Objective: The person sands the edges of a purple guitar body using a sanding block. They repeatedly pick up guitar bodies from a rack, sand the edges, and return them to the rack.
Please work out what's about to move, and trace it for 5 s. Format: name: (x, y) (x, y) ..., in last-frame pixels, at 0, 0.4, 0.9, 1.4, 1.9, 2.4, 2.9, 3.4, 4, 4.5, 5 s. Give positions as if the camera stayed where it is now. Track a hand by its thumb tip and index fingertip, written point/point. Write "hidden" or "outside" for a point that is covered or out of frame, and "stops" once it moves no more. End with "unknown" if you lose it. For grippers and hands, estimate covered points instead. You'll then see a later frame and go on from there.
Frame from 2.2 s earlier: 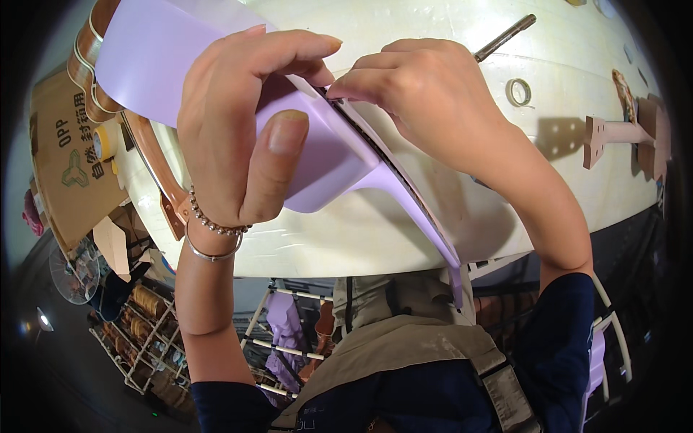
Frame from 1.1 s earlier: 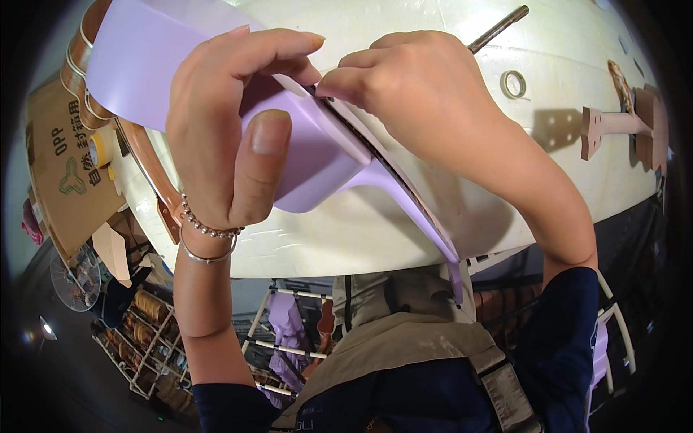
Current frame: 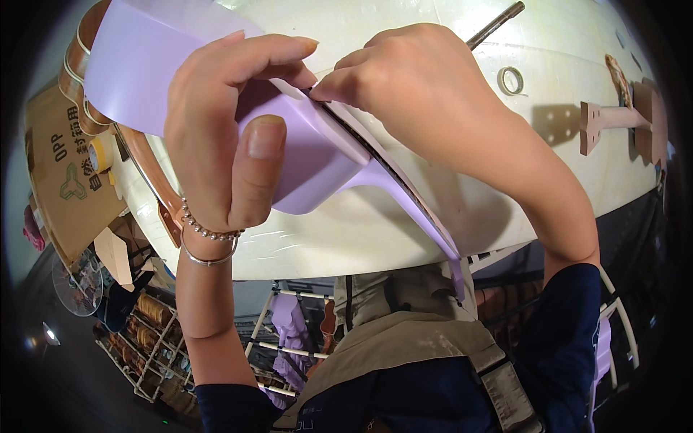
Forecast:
purple ukulele: (309, 149) (306, 152) (300, 144) (298, 134) (327, 124) (333, 121) (329, 125) (324, 126) (320, 123) (279, 129) (389, 206)
scraper knife with white taped handle: (311, 93) (356, 44) (483, 157) (494, 175) (435, 170) (431, 174) (440, 167) (451, 190) (423, 54) stops
left hand: (291, 127)/(274, 39) (269, 126)/(290, 46) (260, 117)/(273, 42) (231, 98)/(264, 24) (275, 138)/(300, 20) (265, 113)/(290, 13) (270, 160)/(293, 27) (290, 129)/(306, 13) (269, 104)/(284, 20) (376, 200)/(393, 167) (417, 378)/(464, 352)
right hand: (361, 98)/(367, 96) (362, 53)/(335, 51) (471, 118)/(431, 97) (445, 160)/(430, 153) (398, 161)/(388, 151) (400, 162)/(396, 156) (401, 154)/(396, 155) (424, 167)/(422, 166) (457, 120)/(462, 100) (427, 258)/(428, 226) (425, 325)/(433, 336)

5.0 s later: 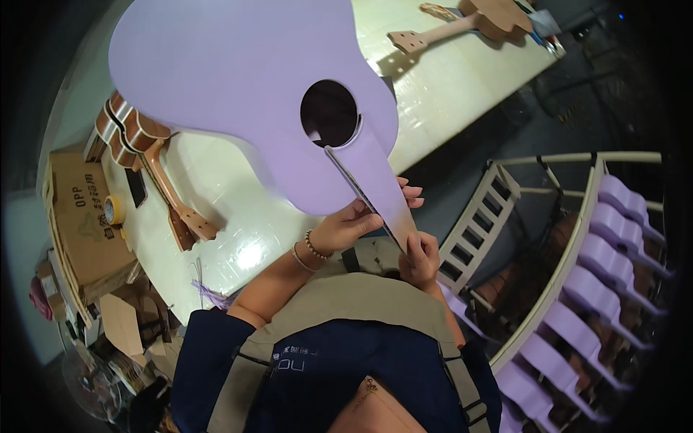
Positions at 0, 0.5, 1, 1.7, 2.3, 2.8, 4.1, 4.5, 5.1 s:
purple ukulele: (303, 124) (476, 232) (432, 285) (460, 288) (459, 276) stops
purple ukulele: hidden hidden hidden hidden hidden outside outside outside (401, 392)
left hand: (383, 221)/(404, 178) (479, 303)/(477, 303) (426, 303)/(419, 303) (349, 276)/(341, 274) (349, 261)/(348, 260) (353, 253)/(350, 249) (351, 312)/(349, 306) (347, 353)/(352, 348) (375, 397)/(390, 388)
right hand: (406, 246)/(407, 233) (438, 359)/(452, 343) (428, 328)/(433, 326) (473, 319)/(472, 320) (408, 309)/(407, 307) (310, 416)/(311, 409) outside outside (393, 421)/(413, 427)

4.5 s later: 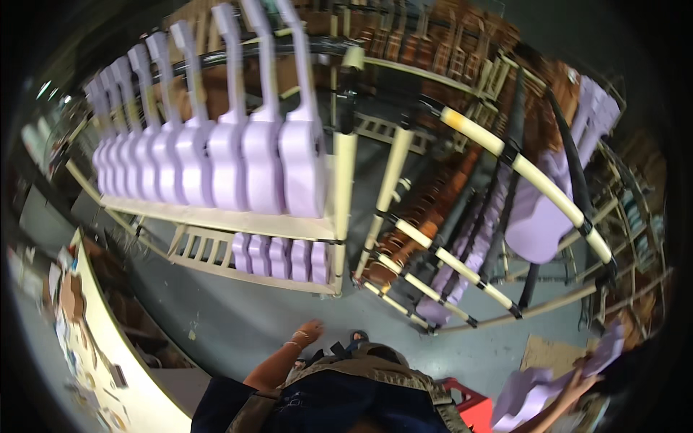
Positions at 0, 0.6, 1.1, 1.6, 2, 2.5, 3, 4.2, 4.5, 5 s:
purple ukulele: (536, 392) (217, 315) (96, 418) (128, 425) (143, 431) outside outside outside outside (183, 432)
left hand: (324, 329)/(322, 324) (277, 315)/(264, 303) outside/(121, 431) outside outside outside outside outside outside outside
right hand: (580, 364)/(587, 354) (195, 329)/(185, 308) (128, 313)/(125, 298) (127, 367)/(145, 385) (130, 377)/(150, 394) (120, 387)/(144, 406) (129, 378)/(152, 396) (151, 398)/(148, 403) (146, 403)/(136, 412) (134, 405)/(134, 430)

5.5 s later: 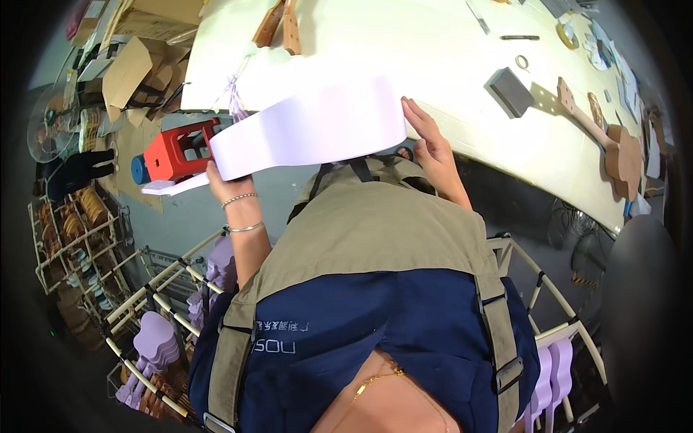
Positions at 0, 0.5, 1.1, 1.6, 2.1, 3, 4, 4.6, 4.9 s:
purple ukulele: (298, 132) (314, 105) (351, 90) (381, 72) (332, 75) (343, 84) (398, 89) (379, 91) (263, 91)
left hand: (210, 158)/(221, 141) (208, 117)/(216, 101) (259, 48)/(244, 37) (361, 33)/outside (236, 59)/(248, 52) (257, 58)/(270, 45) (270, 52)/(295, 23) (293, 60)/(293, 34) (257, 32)/(247, 19)
right hand: (414, 141)/(400, 107) (438, 132)/(431, 93) (434, 129)/(474, 82) (436, 117)/(476, 76) (463, 116)/(438, 99) (464, 132)/(450, 114) (471, 139)/(463, 125) (474, 139)/(442, 130) (473, 124)/(428, 118)

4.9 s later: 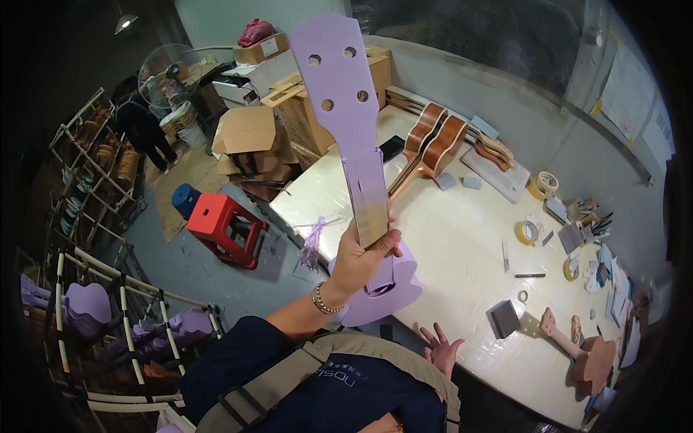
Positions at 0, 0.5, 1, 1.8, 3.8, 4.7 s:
purple ukulele: (377, 265) (365, 260) (417, 278) (460, 270) (482, 272) (458, 312)
left hand: (396, 234)/(393, 220) (385, 217)/(374, 203) (439, 242)/(436, 205) (504, 192)/(495, 179) unknown
right hand: (467, 336)/(436, 323) (467, 325)/(434, 316) (436, 304)/(462, 271) (446, 257)/(472, 228) (513, 255)/(536, 230) (454, 274)/(461, 257)

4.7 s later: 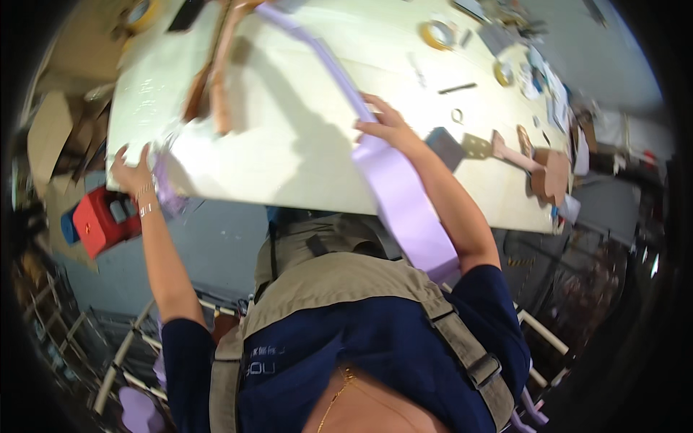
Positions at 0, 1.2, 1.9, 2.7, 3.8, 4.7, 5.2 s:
purple ukulele: (388, 173) (379, 185) (359, 187) (385, 180) stops
scraper knife with white taped handle: (417, 71) (436, 108) (395, 98) hidden (397, 150) (398, 153) (405, 163)
left hand: (155, 145)/(135, 147) (376, 150)/(359, 121) (357, 139)/(346, 118) (365, 121)/(366, 120) stops
right hand: (360, 128)/(358, 96) (436, 107)/(425, 97) (408, 101)/(400, 109) (410, 148)/(404, 136) (415, 152)/(404, 146) (410, 154)/(403, 148) (411, 163)/(406, 156)

